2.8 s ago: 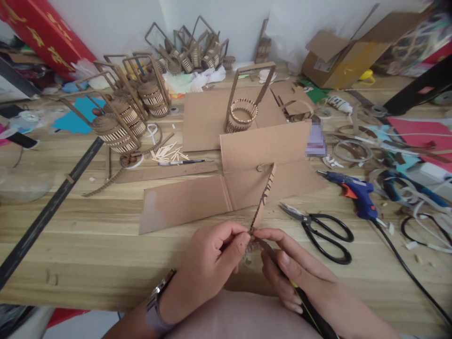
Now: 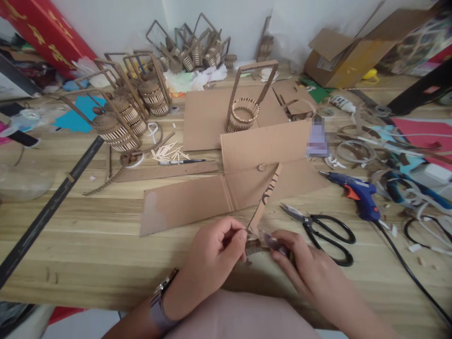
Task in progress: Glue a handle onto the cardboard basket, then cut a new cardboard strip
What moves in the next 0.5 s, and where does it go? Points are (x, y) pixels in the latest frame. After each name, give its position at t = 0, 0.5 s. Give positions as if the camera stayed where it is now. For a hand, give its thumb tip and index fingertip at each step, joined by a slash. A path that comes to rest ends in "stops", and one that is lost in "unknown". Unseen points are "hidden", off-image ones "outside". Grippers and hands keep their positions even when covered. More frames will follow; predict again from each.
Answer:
black and yellow utility knife: (278, 248) (317, 278)
left hand: (244, 233)/(247, 246) (252, 241)/(256, 250)
right hand: (275, 251)/(270, 239) (264, 243)/(260, 239)

